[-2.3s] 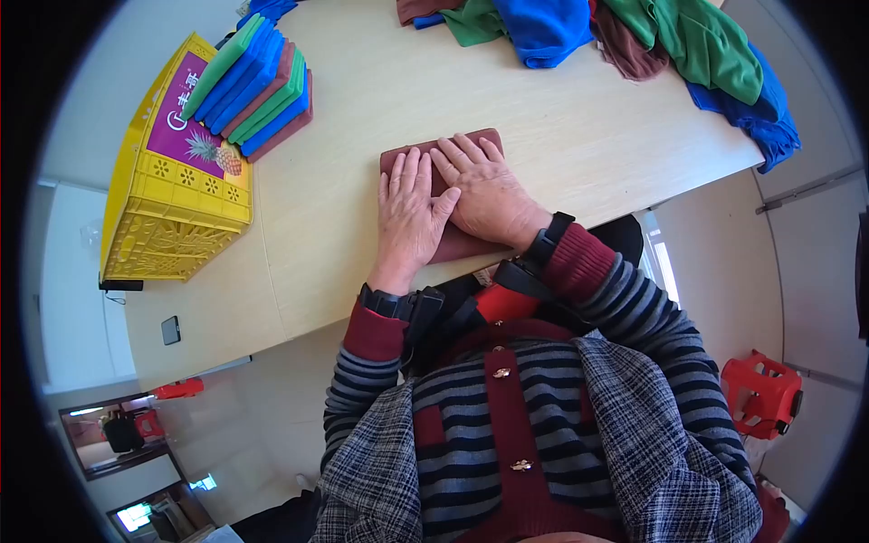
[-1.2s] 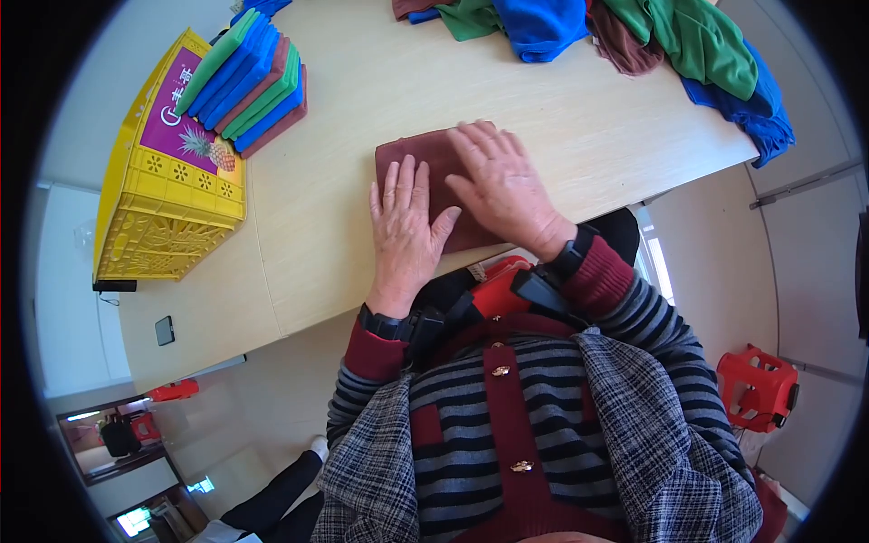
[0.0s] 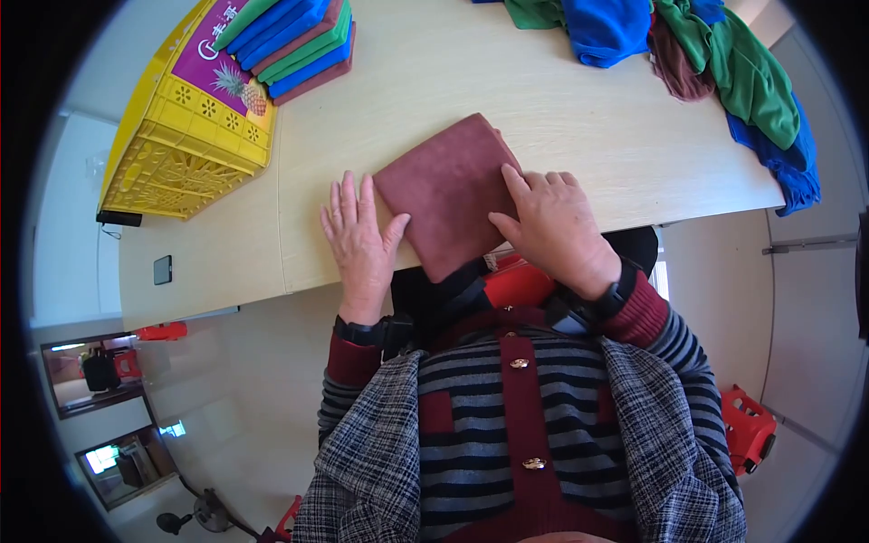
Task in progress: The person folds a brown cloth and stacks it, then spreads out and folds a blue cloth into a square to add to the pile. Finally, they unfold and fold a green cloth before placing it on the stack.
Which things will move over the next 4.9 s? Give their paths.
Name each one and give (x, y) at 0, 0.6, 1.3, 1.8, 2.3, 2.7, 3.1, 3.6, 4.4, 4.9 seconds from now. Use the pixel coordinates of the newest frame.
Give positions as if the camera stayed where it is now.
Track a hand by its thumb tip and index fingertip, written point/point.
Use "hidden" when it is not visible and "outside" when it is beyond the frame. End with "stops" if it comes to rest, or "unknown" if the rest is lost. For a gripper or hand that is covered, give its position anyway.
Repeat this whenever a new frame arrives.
folded brown cloth: (455, 193) (460, 194) (461, 191) (469, 173) (467, 172) (467, 172) (467, 172) (467, 172) (467, 172) (458, 170)
left hand: (411, 218)/(372, 177) (434, 217)/(413, 174) (454, 219)/(428, 170) (460, 195)/(436, 146) (473, 224)/(447, 164) (456, 247)/(438, 189) (454, 252)/(443, 196) (454, 252)/(442, 197) (462, 245)/(457, 197) (445, 252)/(442, 214)
right hand: (498, 206)/(513, 163) (436, 201)/(441, 150) (461, 186)/(469, 138) unknown

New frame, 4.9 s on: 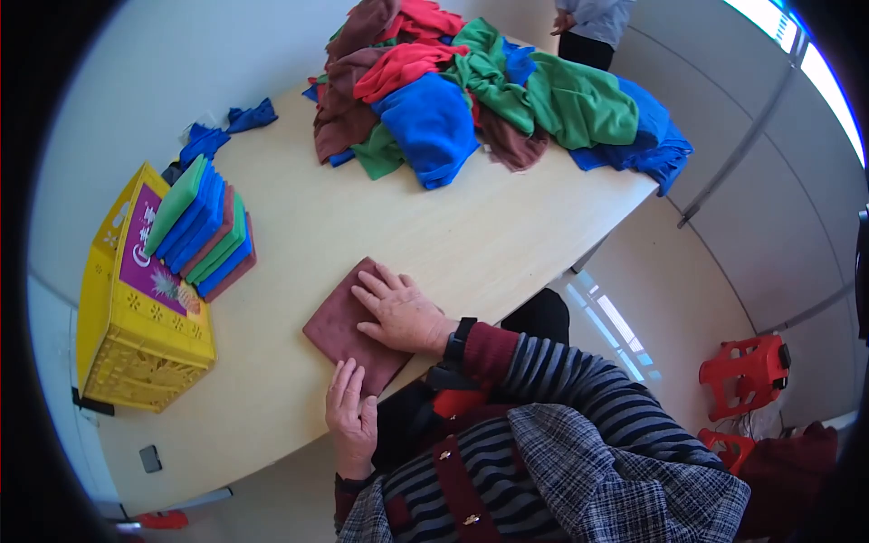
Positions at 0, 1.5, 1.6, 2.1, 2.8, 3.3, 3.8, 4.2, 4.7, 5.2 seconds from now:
folded brown cloth: (364, 326) (174, 191) (175, 191) (178, 182) (169, 194) stops
blue cloth: (428, 126) (428, 126) (428, 126) (428, 126) (428, 126) (431, 123) (379, 178) (393, 274) (485, 227) (647, 342)
left hand: (372, 394)/(359, 367) (154, 193)/(161, 189) (151, 199)/(159, 196) (150, 194)/(164, 190) (393, 197)/(390, 202) (434, 164)/(428, 168) (308, 186)/(316, 188) (400, 291)/(404, 296) (326, 238)/(342, 241) (505, 329)/(508, 340)
right hand: (365, 325)/(360, 285) (427, 319)/(419, 296) (425, 320)/(417, 297) (425, 318)/(417, 298) (430, 321)/(424, 298) (433, 319)/(432, 302) (445, 308)/(445, 302) (407, 296)/(408, 300) (667, 193)/(654, 185) (706, 324)/(700, 327)

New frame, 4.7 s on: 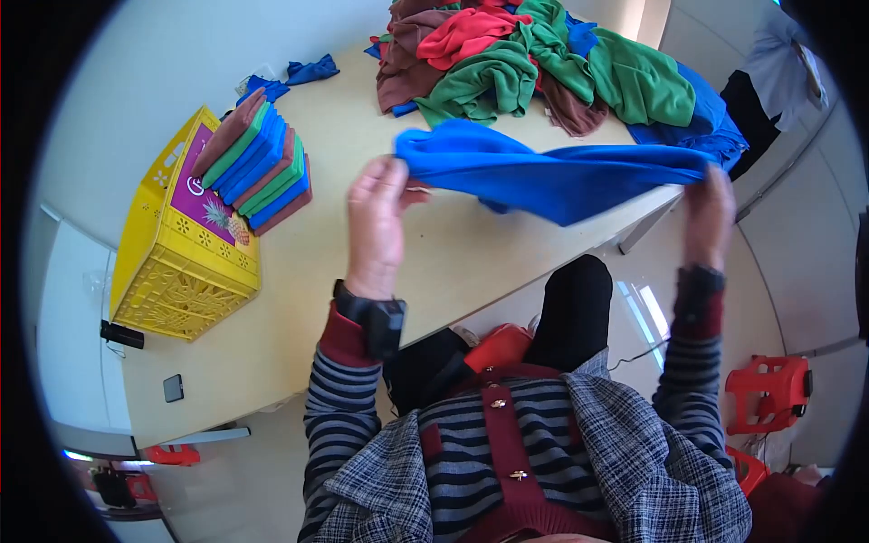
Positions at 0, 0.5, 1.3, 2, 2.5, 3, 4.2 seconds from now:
blue cloth: (543, 174) (684, 327) (526, 37) (512, 215) (511, 217) (524, 208) (423, 248)
left hand: (394, 158)/(409, 163) (553, 273)/(554, 285) (487, 252)/(490, 238) (461, 258)/(452, 236) (482, 220)/(486, 209) (419, 252)/(417, 233) (309, 339)/(302, 339)
right hand: (716, 168)/(704, 159) (742, 318)/(736, 321) unknown

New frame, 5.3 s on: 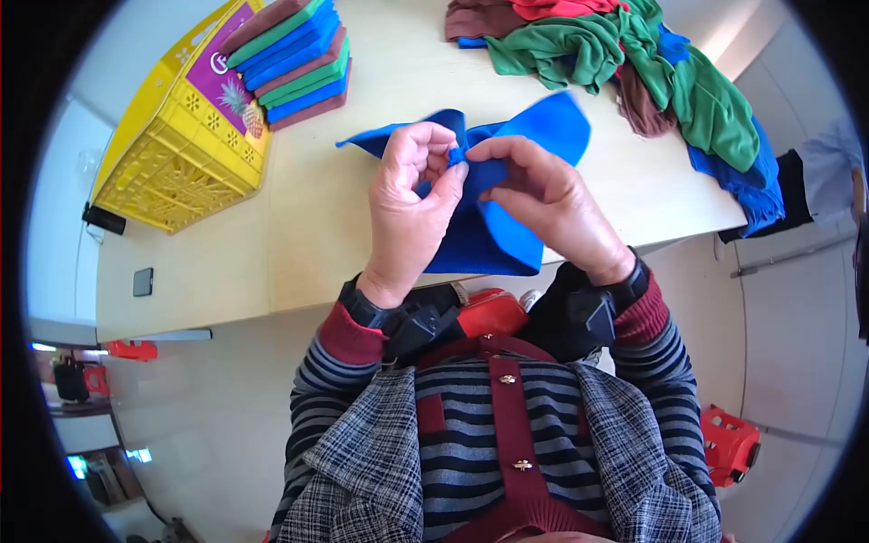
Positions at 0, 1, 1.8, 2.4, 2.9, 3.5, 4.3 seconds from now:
blue cloth: (475, 204) (492, 207) (482, 186) (508, 122) (525, 108) (499, 118) (585, 40)
left hand: (466, 164)/(451, 134) (470, 175)/(468, 169) (467, 256)/(466, 238) (290, 187)/(290, 172) (209, 122)/(196, 94) (207, 110)/(199, 89) outside
right hand: (493, 188)/(477, 158) (492, 178)/(491, 163) (513, 129)/(505, 116) (668, 33)/(657, 27) (725, 44)/(712, 24) (721, 73)/(708, 43) (762, 108)/(753, 77)

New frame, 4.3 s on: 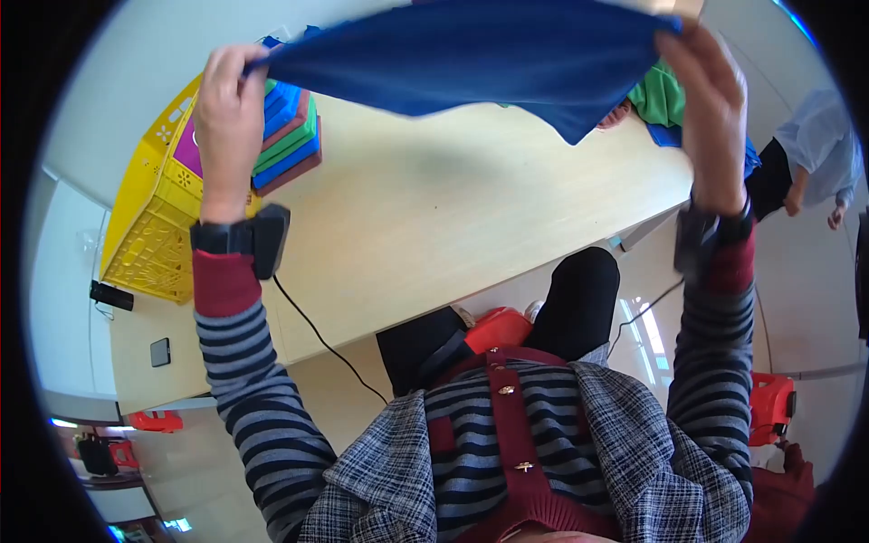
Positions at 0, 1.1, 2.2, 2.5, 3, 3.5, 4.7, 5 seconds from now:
blue cloth: (475, 54) (405, 202) (395, 191) (386, 153) (403, 87) (413, 198) (417, 212) (417, 215)
left hand: (263, 66)/(261, 59) (370, 300)/(366, 294) (285, 262)/(272, 249) (196, 191)/(186, 178) (241, 116)/(239, 105) (330, 299)/(330, 288) unknown
right hand: (665, 49)/(649, 24) (514, 209)/(501, 198) (541, 140)/(535, 132) (561, 42)/(556, 27) (558, 5)/outside (535, 230)/(525, 226) unknown

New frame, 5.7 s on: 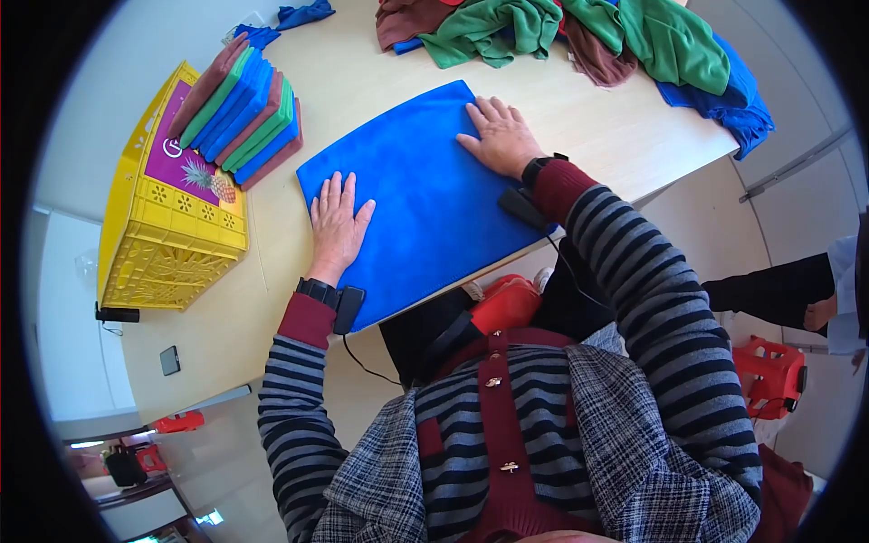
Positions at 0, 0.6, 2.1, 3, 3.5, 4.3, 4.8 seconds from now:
blue cloth: (418, 201) (418, 201) (418, 201) (418, 201) (418, 201) (419, 222) (412, 219)
right hand: (456, 136)/(470, 101) (374, 149)/(377, 118) (416, 214)/(418, 168) (520, 174)/(536, 136) (445, 247)/(445, 199) (526, 258)/(504, 218) (504, 180)/(501, 172)

